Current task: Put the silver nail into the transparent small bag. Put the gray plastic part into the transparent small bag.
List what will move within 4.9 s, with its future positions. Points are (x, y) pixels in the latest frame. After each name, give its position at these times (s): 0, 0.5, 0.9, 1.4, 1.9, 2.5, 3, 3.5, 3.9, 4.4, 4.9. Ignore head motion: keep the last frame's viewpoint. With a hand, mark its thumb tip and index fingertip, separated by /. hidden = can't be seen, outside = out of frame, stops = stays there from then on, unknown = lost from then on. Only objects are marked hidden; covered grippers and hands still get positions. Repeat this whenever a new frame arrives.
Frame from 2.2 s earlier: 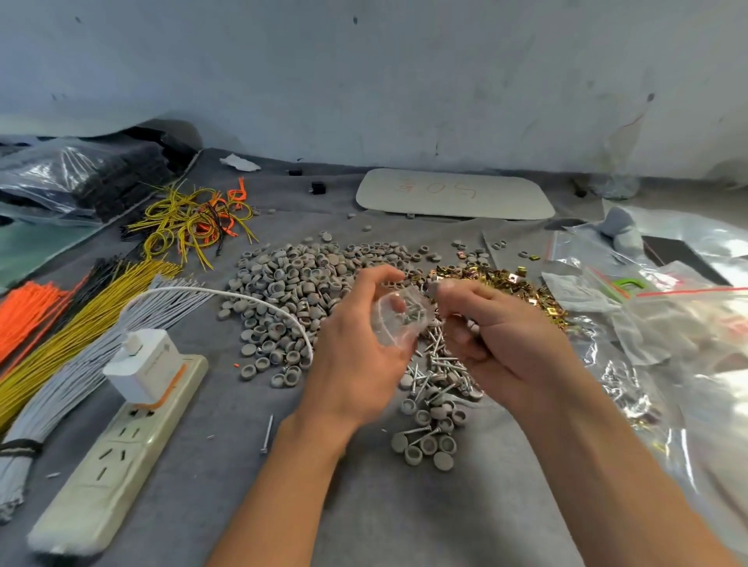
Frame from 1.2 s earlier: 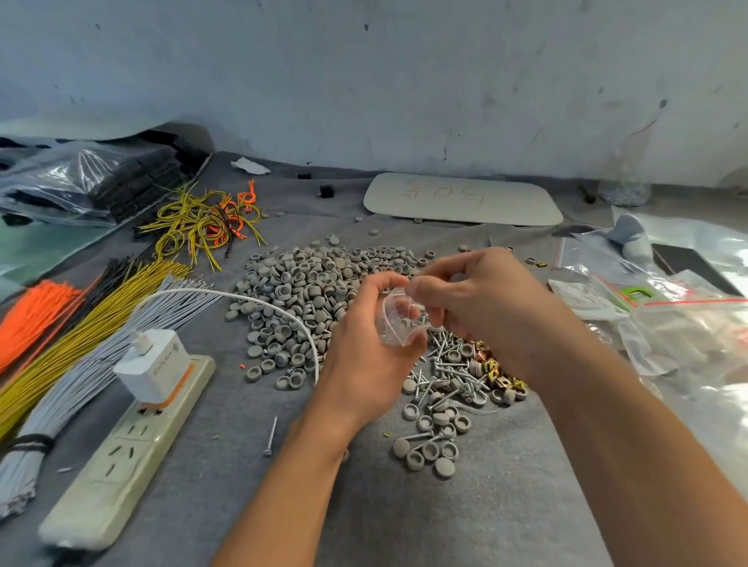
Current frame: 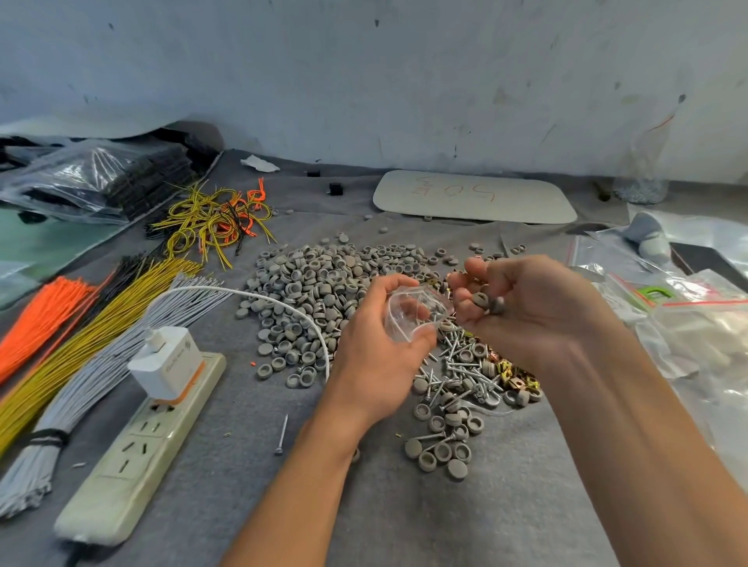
small clear zip bag with nails and caps: (414, 316) (418, 321) (417, 326) (419, 322) (420, 322) (416, 320) (411, 315) (390, 323) (413, 338) (409, 334) (409, 333)
handful of gray plastic caps: (487, 303) (468, 290) (468, 290) (469, 290) (455, 263) (443, 257) (471, 267) hidden hidden hidden hidden
left hand: (433, 327)/(420, 288) (442, 327)/(430, 298) (443, 333)/(438, 311) (444, 330)/(434, 299) (447, 320)/(432, 305) (436, 324)/(429, 301) (440, 319)/(430, 292) (382, 280)/(415, 274) (403, 309)/(402, 280) (392, 289)/(392, 282) (387, 280)/(381, 272)
right hand: (478, 304)/(457, 268) (457, 258)/(450, 281) (417, 267)/(412, 280) (440, 267)/(427, 287) (441, 287)/(428, 267) (428, 279)/(412, 256) (450, 282)/(411, 251) (442, 314)/(407, 257) (435, 304)/(432, 306) (425, 343)/(404, 302) (427, 320)/(424, 325)

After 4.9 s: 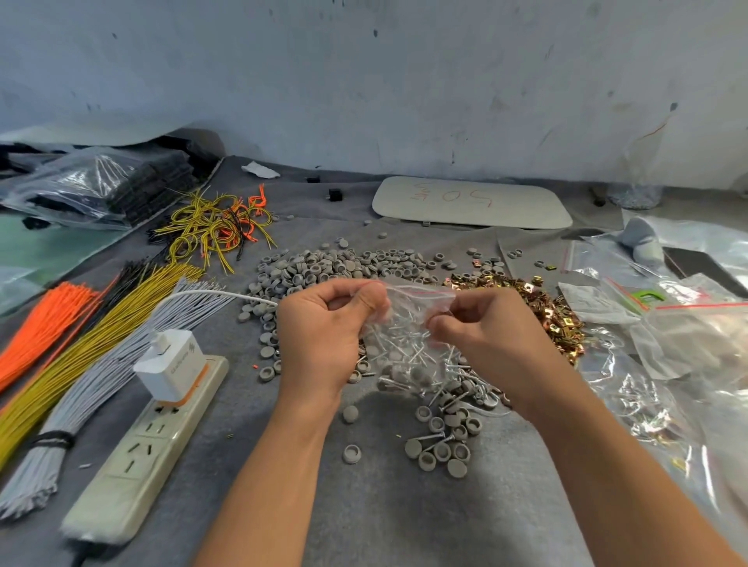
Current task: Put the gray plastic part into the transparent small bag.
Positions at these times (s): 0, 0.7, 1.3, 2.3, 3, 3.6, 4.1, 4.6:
small clear zip bag with nails and caps: (408, 336) (411, 338) (415, 334) (420, 346) (417, 343) (418, 339) (418, 334) (413, 335)
left hand: (386, 284)/(381, 277) (391, 293)/(386, 294) (377, 289)/(374, 293) (411, 300)/(412, 298) (411, 298)/(406, 298) (398, 292)/(392, 297) (385, 288)/(388, 289) (375, 285)/(376, 293)
right hand: (426, 323)/(423, 328) (445, 290)/(446, 289) (442, 294)/(440, 300) (418, 310)/(421, 304) (419, 304)/(420, 297) (431, 300)/(433, 297) (431, 297)/(437, 298) (442, 291)/(441, 298)

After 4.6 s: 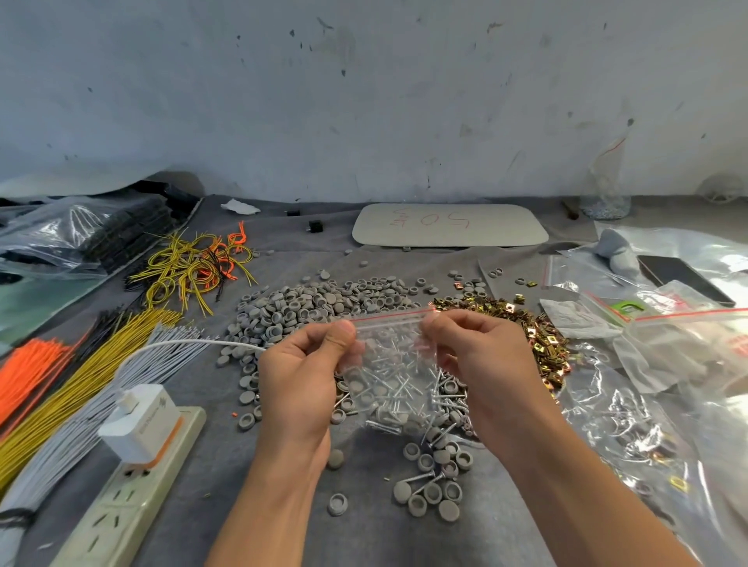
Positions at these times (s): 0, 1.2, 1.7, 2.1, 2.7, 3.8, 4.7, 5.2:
small clear zip bag with nails and caps: (392, 372) (391, 392) (390, 394) (386, 387) (366, 364) (436, 326) outside (684, 468)
left hand: (350, 322)/(351, 331) (391, 337)/(389, 333) (391, 345)/(391, 336) (369, 340)/(368, 340) (312, 305)/(351, 310) (364, 338)/(371, 325) (630, 455)/(617, 410) (567, 406)/(602, 421)
right hand: (419, 324)/(416, 332) (386, 341)/(391, 341) (386, 340)/(386, 344) (396, 338)/(398, 343) (390, 391)/(374, 395) (435, 347)/(398, 324) outside (747, 439)/(737, 376)

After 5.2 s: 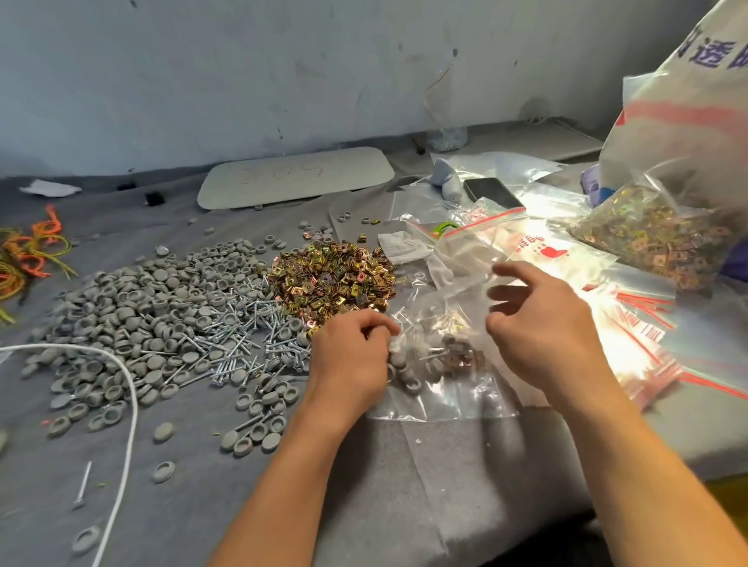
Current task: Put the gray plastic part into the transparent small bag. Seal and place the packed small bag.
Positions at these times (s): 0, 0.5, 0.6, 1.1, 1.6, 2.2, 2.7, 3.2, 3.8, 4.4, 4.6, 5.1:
small empty clear zip bag: hidden (513, 337) (516, 329) (546, 249) (374, 263) (332, 322) (237, 334) (222, 278) (228, 332) (234, 329) (237, 330) (241, 330)
left hand: (379, 323)/(401, 328) (328, 316)/(351, 286) (337, 317)/(360, 290) (479, 369)/(472, 322) (353, 284)/(375, 263) (288, 327)/(298, 289) (252, 283)/(242, 285) (211, 300)/(201, 283) (251, 345)/(225, 281) (243, 350)/(218, 283) (245, 341)/(225, 281) (246, 345)/(231, 288)
right hand: (494, 314)/(490, 267) (528, 316)/(503, 299) (538, 301)/(516, 295) (586, 215)/(587, 193) (386, 258)/(407, 225) (365, 287)/(377, 265) (239, 322)/(227, 294) (262, 282)/(257, 267) (244, 336)/(222, 333) (327, 313)/(321, 303) (332, 304)/(310, 297) (282, 293)/(273, 278)

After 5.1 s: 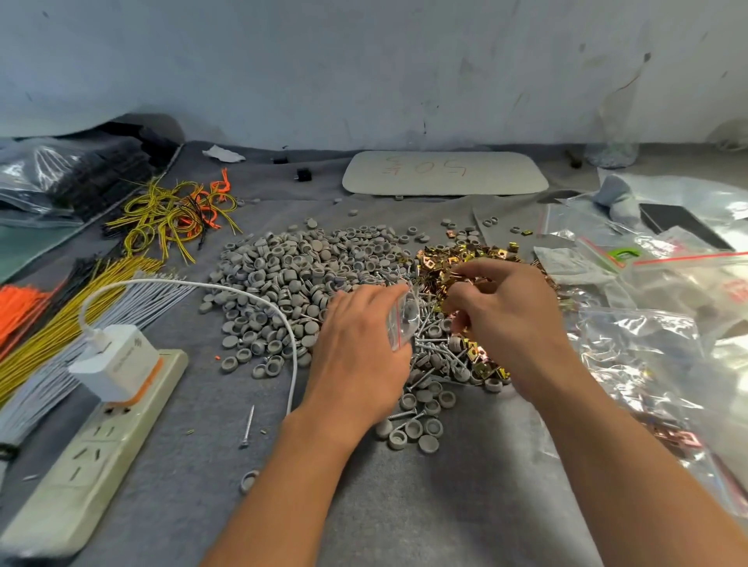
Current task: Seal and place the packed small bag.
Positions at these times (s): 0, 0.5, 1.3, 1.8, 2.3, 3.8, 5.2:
small empty clear zip bag: (403, 318) (400, 324) (381, 303) (382, 306) (382, 307) (402, 312) (344, 285)
few brass metal clips: (458, 284) (418, 302) (439, 303) (460, 317) hidden hidden (421, 325)
left hand: (405, 334)/(401, 273) (410, 322)/(412, 304) (368, 305)/(377, 305) (366, 306)/(377, 302) (364, 308)/(375, 302) (382, 306)/(389, 305) (435, 330)/(433, 304)
right hand: (454, 289)/(448, 271) (424, 314)/(410, 304) (436, 317)/(417, 282) (455, 296)/(426, 300) (499, 288)/(498, 292) (514, 312)/(516, 320) (433, 305)/(408, 295)

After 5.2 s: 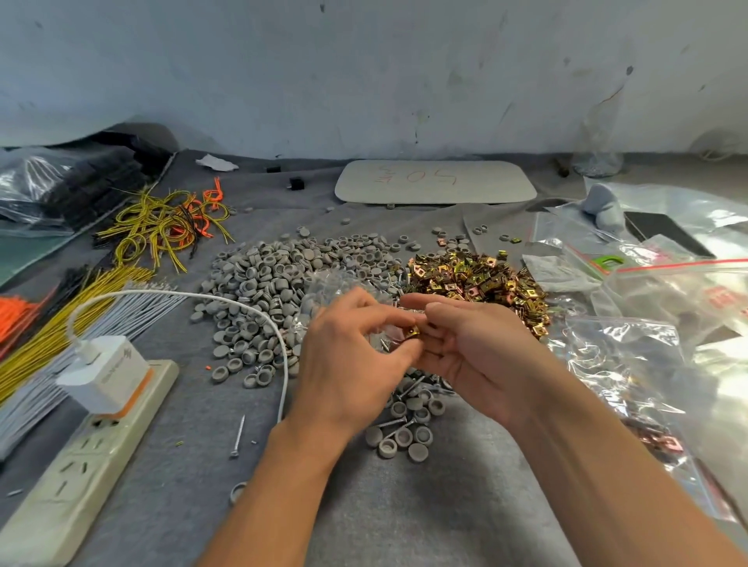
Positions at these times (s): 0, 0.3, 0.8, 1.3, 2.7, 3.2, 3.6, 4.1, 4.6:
small empty clear zip bag: (333, 295) (376, 334) (377, 340) (383, 346) (395, 371) (401, 381) (401, 386) (389, 355) (393, 367)
few brass metal clips: (410, 333) (407, 327) (400, 317) (403, 326) (421, 352) (432, 383) (431, 388) (412, 355) (418, 335)
left hand: (423, 339)/(421, 313) (408, 341)/(400, 326) (414, 333)/(399, 306) (406, 341)/(403, 316) (434, 365)/(426, 338) (429, 396)/(431, 375) (432, 399)/(427, 380) (411, 369)/(410, 349) (415, 352)/(411, 325)
right hand: (422, 314)/(397, 304) (416, 324)/(395, 306) (402, 325)/(392, 331) (405, 330)/(406, 336) (424, 363)/(433, 382) (430, 394)/(441, 407) (432, 401)/(448, 412) (411, 371)/(416, 370) (415, 347)/(424, 342)

